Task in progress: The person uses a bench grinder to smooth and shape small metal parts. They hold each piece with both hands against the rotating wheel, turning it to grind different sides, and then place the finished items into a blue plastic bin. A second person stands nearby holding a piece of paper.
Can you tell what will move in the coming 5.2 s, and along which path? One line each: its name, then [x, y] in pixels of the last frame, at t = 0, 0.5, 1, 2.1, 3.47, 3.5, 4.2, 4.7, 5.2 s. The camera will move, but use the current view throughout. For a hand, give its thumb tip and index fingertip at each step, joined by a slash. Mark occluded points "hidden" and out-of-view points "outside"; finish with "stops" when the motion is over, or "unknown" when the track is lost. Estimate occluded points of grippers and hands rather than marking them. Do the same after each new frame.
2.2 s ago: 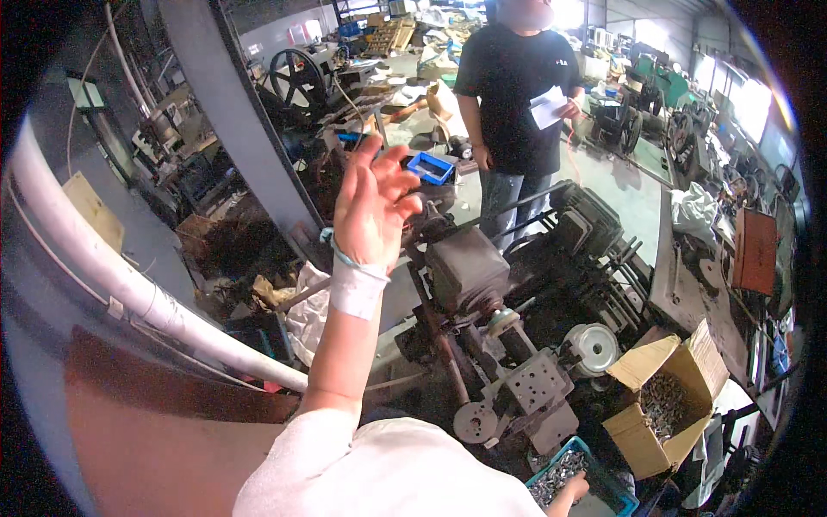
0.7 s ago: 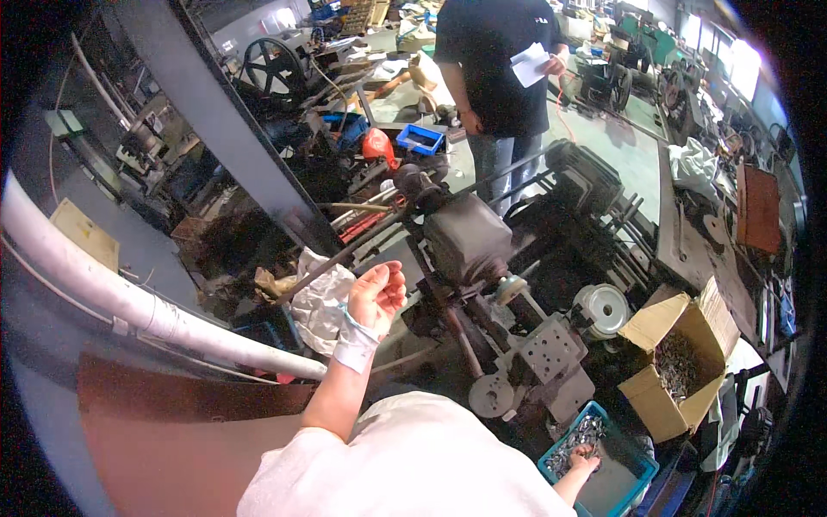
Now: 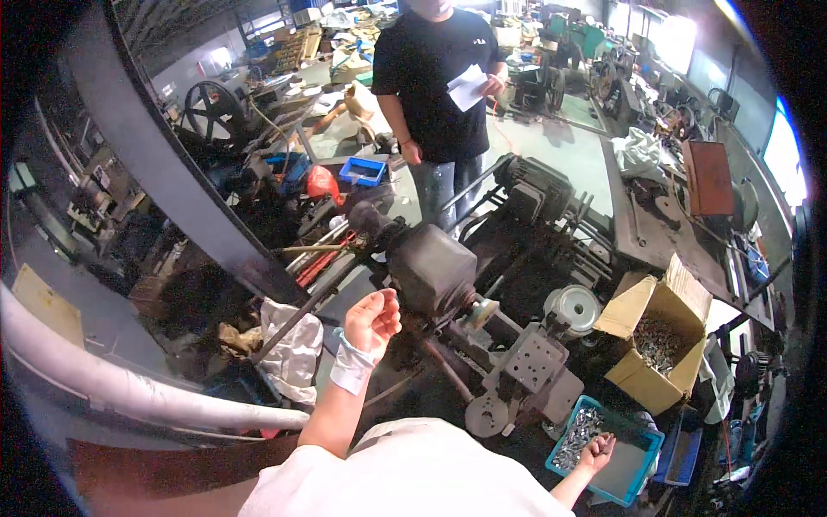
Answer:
handful of small silver metal parts: [601, 443] [580, 410] hidden hidden [416, 364] [416, 365] [394, 362] [392, 361] [401, 367]
small silver metal fitting: hidden hidden hidden hidden [462, 353] [463, 354] [431, 351] [427, 356] [436, 359]
left hand: [376, 295]/[390, 295] [441, 321]/[455, 324] [430, 321]/[452, 336] [406, 327]/[420, 338] [434, 344]/[438, 353] [435, 346]/[439, 354] [408, 338]/[404, 349] [397, 354]/[412, 346] [415, 351]/[420, 351]
right hand: [616, 440]/[613, 435] [593, 394]/[597, 384] [408, 336]/[409, 324] [364, 341]/[364, 319] [473, 348]/[475, 343] [474, 349]/[476, 344] [442, 344]/[440, 343] [435, 347]/[434, 345] [446, 352]/[444, 350]

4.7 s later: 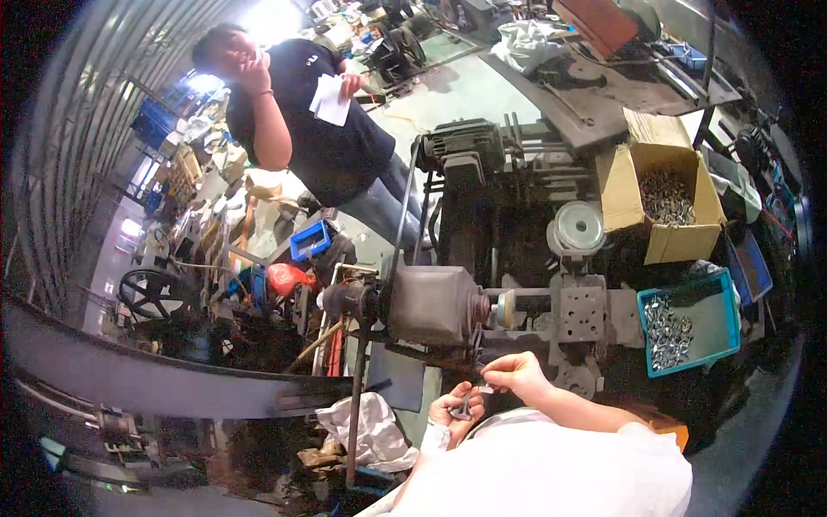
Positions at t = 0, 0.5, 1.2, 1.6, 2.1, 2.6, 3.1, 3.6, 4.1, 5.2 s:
handful of small silver metal parts: [460, 410] [471, 408] hidden hidden hidden hidden hidden [506, 367] hidden [510, 363]
small silver metal fitting: [486, 388] [497, 384] [506, 373] [514, 362] [519, 350] [515, 333] [516, 329] [520, 336] [517, 333] hidden
left hand: [459, 401]/[466, 384] [472, 387]/[477, 382] [507, 380]/[509, 375] [519, 371]/[521, 369] [522, 352]/[524, 356] [517, 335]/[521, 341] [517, 333]/[517, 342] [508, 336]/[519, 346] [518, 337]/[519, 342] [507, 340]/[518, 348]
right hand: [488, 375]/[485, 373] [500, 373]/[497, 371] [508, 366]/[506, 363] [521, 357]/[522, 351] [526, 340]/[525, 340] [523, 320]/[522, 323] [523, 317]/[524, 319] [528, 326]/[523, 324] [525, 324]/[523, 326] [520, 344]/[519, 341]

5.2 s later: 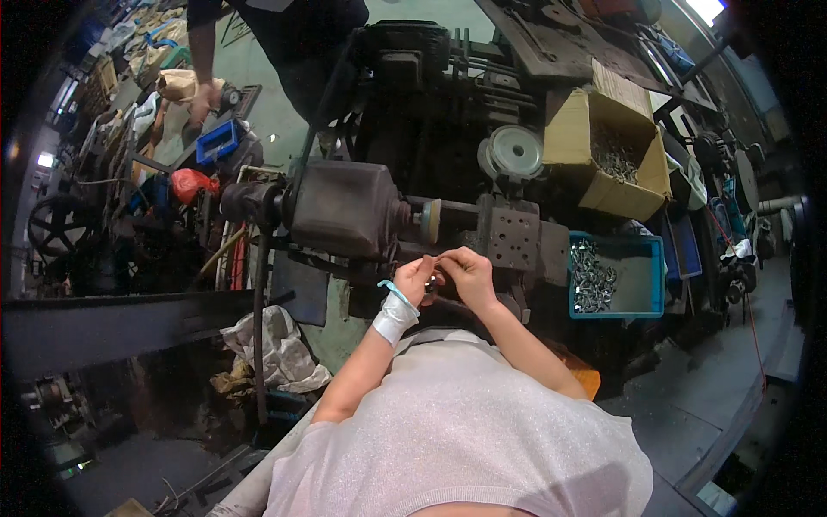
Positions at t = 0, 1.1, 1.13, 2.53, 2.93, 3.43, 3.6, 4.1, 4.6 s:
handful of small silver metal parts: [430, 283] hidden hidden hidden [417, 293] [423, 296] [422, 299] [428, 305] [423, 295]
small silver metal fitting: hidden [436, 246] [437, 247] [442, 249] [446, 254] [453, 257] [453, 262] [447, 271] [476, 277]
left hand: [429, 256]/[439, 267] [439, 247]/[442, 253] [438, 248]/[441, 255] [435, 254]/[439, 259] [420, 269]/[433, 269] [423, 275]/[436, 275] [425, 277]/[437, 278] [435, 272]/[443, 285] [414, 259]/[441, 266]
right hand: [443, 263]/[442, 259] [445, 233]/[444, 232] [445, 234]/[443, 234] [453, 236]/[447, 236] [462, 238]/[457, 242] [468, 245]/[460, 246] [468, 248]/[460, 248] [463, 260]/[458, 256] [469, 255]/[469, 255]

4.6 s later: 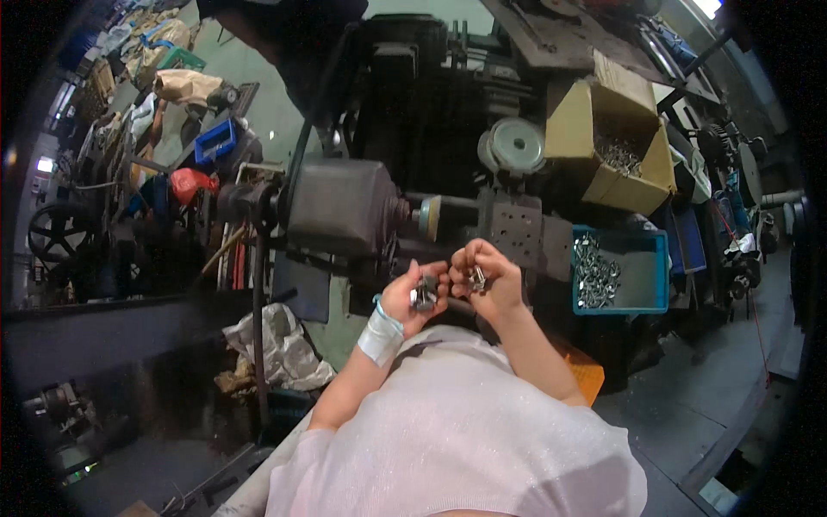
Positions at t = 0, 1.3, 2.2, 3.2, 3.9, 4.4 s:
handful of small silver metal parts: [423, 295] [421, 310] hidden [427, 314] hidden hidden
small silver metal fitting: [477, 277] [471, 276] hidden [560, 250] stops
small silver metal fitting: hidden [440, 282] [448, 279] [444, 298] [445, 273] [435, 247]
left hand: [412, 259]/[441, 265] [437, 286]/[439, 276] [446, 279]/[446, 281] [435, 287]/[443, 286] [444, 280]/[444, 273] [437, 249]/[438, 256]
right hand: [469, 254]/[469, 254] [474, 247]/[466, 241] [454, 265]/[450, 256] [576, 243]/[575, 241] [455, 271]/[452, 268] [446, 237]/[445, 236]

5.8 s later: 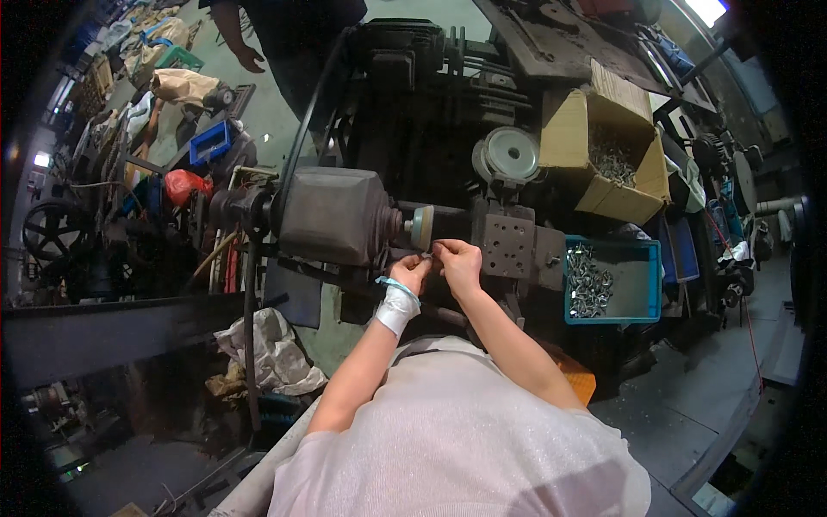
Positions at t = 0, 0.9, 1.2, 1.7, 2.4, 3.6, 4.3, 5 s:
small silver metal fitting: hidden hidden hidden [429, 276] [433, 277] [436, 280] [434, 271] [427, 253]
left hand: [430, 258]/[430, 264] [406, 266]/[422, 264] [406, 270]/[421, 264] [417, 270]/[432, 271] [435, 285]/[437, 283] [431, 287]/[431, 290] [431, 278]/[433, 281] [428, 254]/[428, 263]
right hand: [436, 246]/[436, 243] [433, 276]/[430, 273] [425, 291]/[426, 282] [438, 281]/[440, 275] [445, 280]/[444, 272] [483, 265]/[482, 264] [441, 264]/[439, 265] [439, 244]/[437, 241]

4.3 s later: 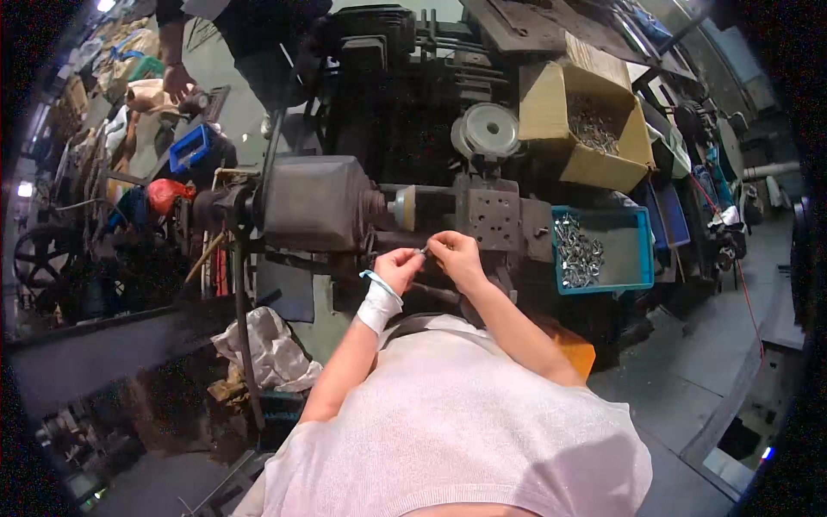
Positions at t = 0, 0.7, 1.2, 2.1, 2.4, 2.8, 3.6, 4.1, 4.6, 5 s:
small silver metal fitting: [424, 251] [415, 234] [419, 238] [415, 234] [414, 235] hidden hidden hidden hidden hidden
left hand: [421, 258]/[423, 261] [417, 235]/[417, 244] [414, 241]/[418, 248] [418, 237]/[419, 243] [417, 237]/[417, 243] [393, 240]/[413, 246] [419, 255]/[420, 247] [418, 244]/[421, 255] [415, 234]/[418, 245] [414, 245]/[418, 250]
right hand: [430, 243]/[428, 245] [427, 224]/[425, 222] [429, 232]/[426, 229] [424, 225]/[423, 224] [424, 226]/[422, 224] [441, 233]/[437, 234] [429, 245]/[430, 242] [429, 234]/[429, 234] [425, 224]/[425, 225] [430, 234]/[428, 232]

